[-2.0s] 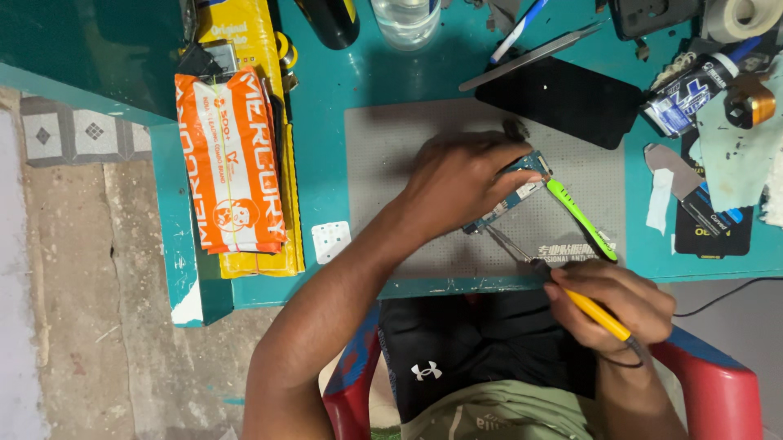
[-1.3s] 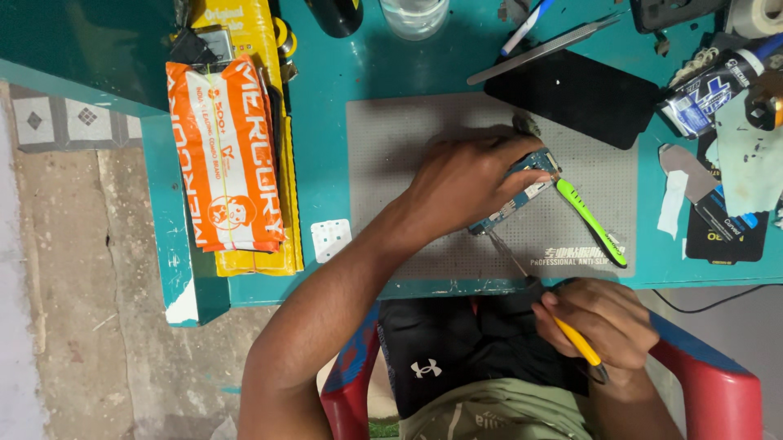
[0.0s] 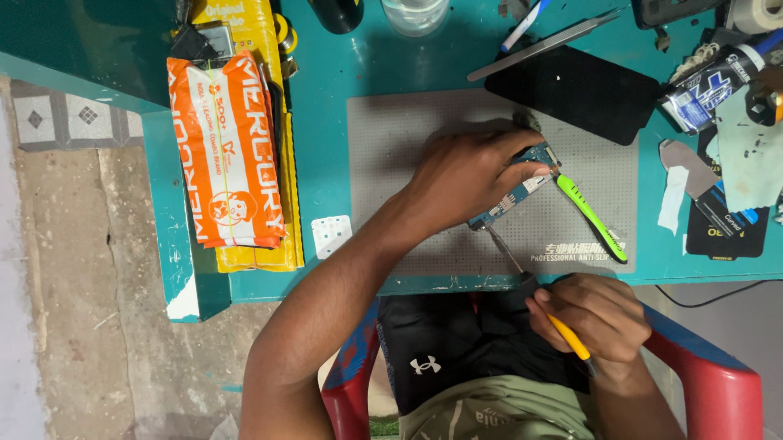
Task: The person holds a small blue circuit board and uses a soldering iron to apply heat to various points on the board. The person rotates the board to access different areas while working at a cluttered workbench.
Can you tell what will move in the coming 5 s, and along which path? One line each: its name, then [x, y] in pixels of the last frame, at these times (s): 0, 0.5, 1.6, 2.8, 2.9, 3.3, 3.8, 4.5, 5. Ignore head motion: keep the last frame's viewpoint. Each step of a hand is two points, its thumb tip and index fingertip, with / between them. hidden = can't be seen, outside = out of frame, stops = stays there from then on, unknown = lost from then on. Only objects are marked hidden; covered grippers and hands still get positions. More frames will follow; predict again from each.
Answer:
left hand: [544, 179]/[537, 142] [537, 161]/[532, 137] [538, 156]/[533, 137] [543, 162]/[538, 144] [542, 160]/[539, 143] stops
right hand: [532, 287]/[554, 307] [535, 294]/[555, 303] [523, 288]/[541, 296] [520, 279]/[539, 285] stops

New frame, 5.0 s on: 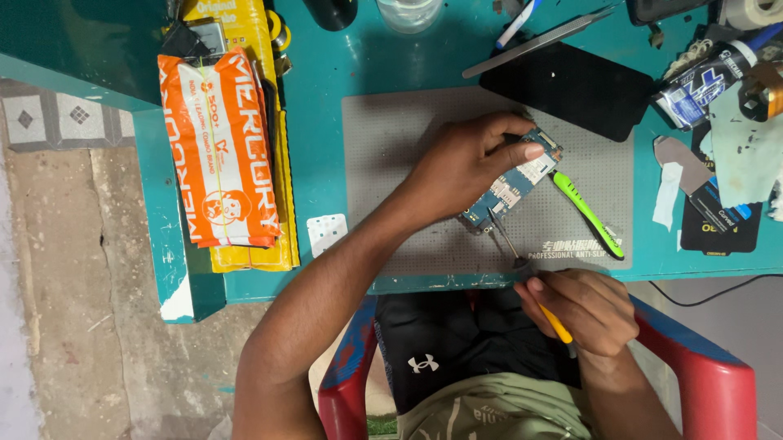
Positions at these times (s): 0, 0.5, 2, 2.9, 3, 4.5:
small blue circuit board: [510, 182] [510, 182] [523, 162] stops
yellow-handled soldering iron: [540, 301] [539, 301] [566, 285] stops
left hand: [539, 152]/[533, 136] [536, 151]/[532, 134] [526, 129]/[507, 115] stops
right hand: [519, 276]/[536, 282] [520, 278]/[536, 282] [552, 270]/[572, 280] [553, 269]/[573, 274] stops

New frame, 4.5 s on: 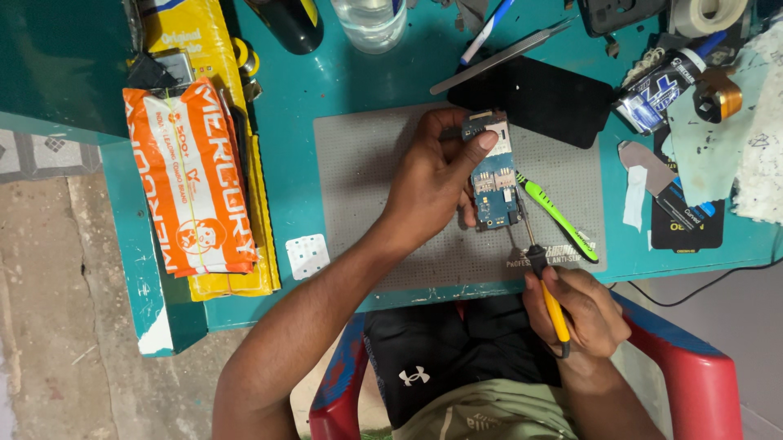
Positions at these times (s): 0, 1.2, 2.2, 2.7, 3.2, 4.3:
small blue circuit board: [493, 171] [481, 207] [485, 210] [485, 209] [491, 201] [500, 174]
yellow-handled soldering iron: [547, 287] [545, 307] [536, 304] [536, 304] [540, 303] [518, 298]
left hand: [489, 137]/[471, 124] [509, 174]/[523, 157] [515, 187]/[525, 167] [513, 185]/[525, 167] [512, 186]/[515, 156] [513, 189]/[508, 169]
right hand: [533, 271]/[550, 276] [530, 297]/[545, 288] [519, 292]/[535, 284] [520, 293]/[535, 287] [525, 291]/[539, 281] [505, 288]/[518, 279]

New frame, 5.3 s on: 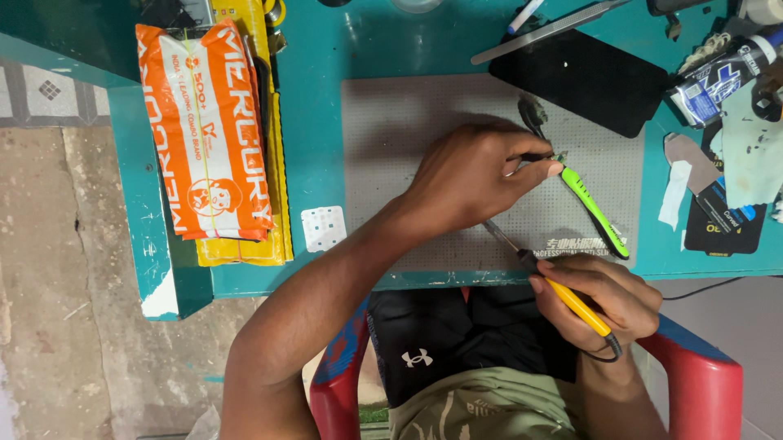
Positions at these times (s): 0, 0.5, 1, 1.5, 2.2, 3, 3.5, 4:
small blue circuit board: [541, 158] [541, 158] [542, 158] [544, 159] [542, 158] [523, 184] [509, 181] [510, 147]
yellow-handled soldering iron: [552, 284] [555, 282] [554, 282] [551, 284] [550, 284] [552, 285] [555, 284] [585, 289]
left hand: [557, 174]/[548, 153] [556, 173]/[546, 153] [556, 174]/[548, 155] [557, 174]/[548, 156] [556, 173]/[547, 158] [554, 169]/[536, 165] [540, 162]/[525, 156] [522, 141]/[504, 127]
right hand: [534, 269]/[552, 260] [538, 268]/[556, 260] [538, 269]/[555, 259] [535, 270]/[552, 261] [534, 270]/[551, 261] [533, 271]/[552, 261] [539, 271]/[556, 261] [570, 272]/[587, 272]

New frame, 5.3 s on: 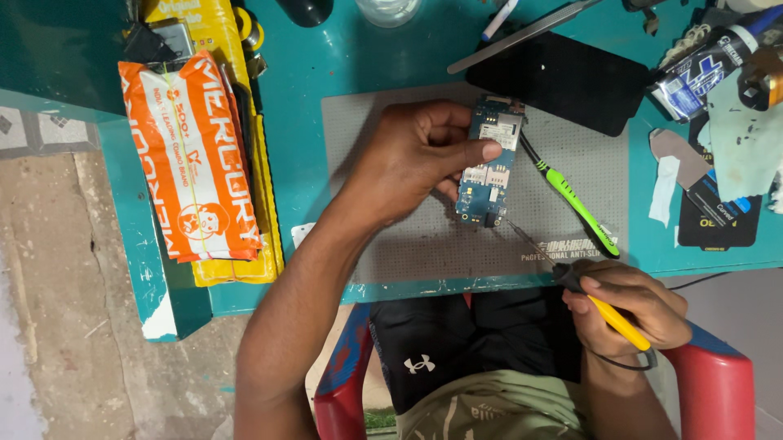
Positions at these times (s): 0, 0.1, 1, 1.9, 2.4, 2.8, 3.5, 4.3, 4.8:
left hand: [496, 148]/[491, 134] [495, 147]/[490, 133] [494, 148]/[489, 134] [492, 149]/[489, 137] [492, 149]/[489, 138] [492, 152]/[488, 145] [492, 152]/[489, 144] [497, 162]/[500, 144] [501, 171]/[507, 141]

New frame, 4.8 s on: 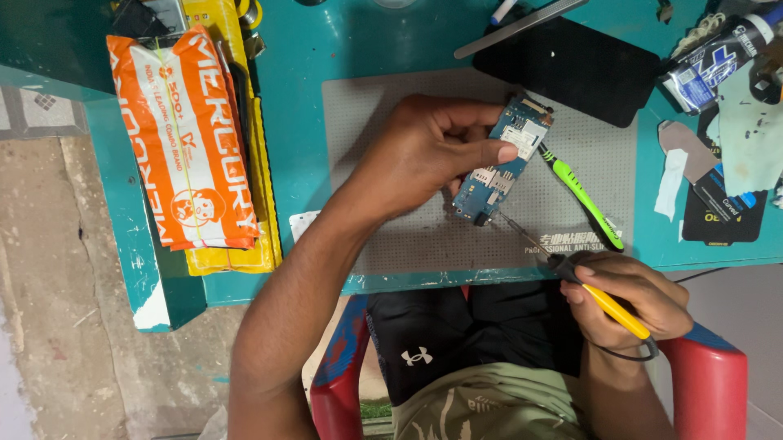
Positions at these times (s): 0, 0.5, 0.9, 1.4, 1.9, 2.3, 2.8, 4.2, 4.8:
small blue circuit board: [503, 160] [505, 164] [504, 169] [502, 171] [494, 174] [492, 176] [492, 178] [506, 163] [508, 163]
yellow-handled soldering iron: [586, 286] [587, 284] [581, 283] [575, 278] [567, 279] [557, 279] stops
left hand: [512, 155]/[518, 125] [514, 157]/[524, 121] [514, 164]/[530, 123] [512, 167]/[529, 130] [508, 164]/[518, 121] [509, 166]/[516, 130] [509, 168]/[517, 139] [513, 170]/[525, 135] [513, 172]/[523, 139]
right hand: [568, 274]/[584, 265] [568, 276]/[585, 261] [559, 279]/[580, 266] [556, 275]/[573, 259] [548, 275]/[566, 261] [536, 275]/[557, 261] stops

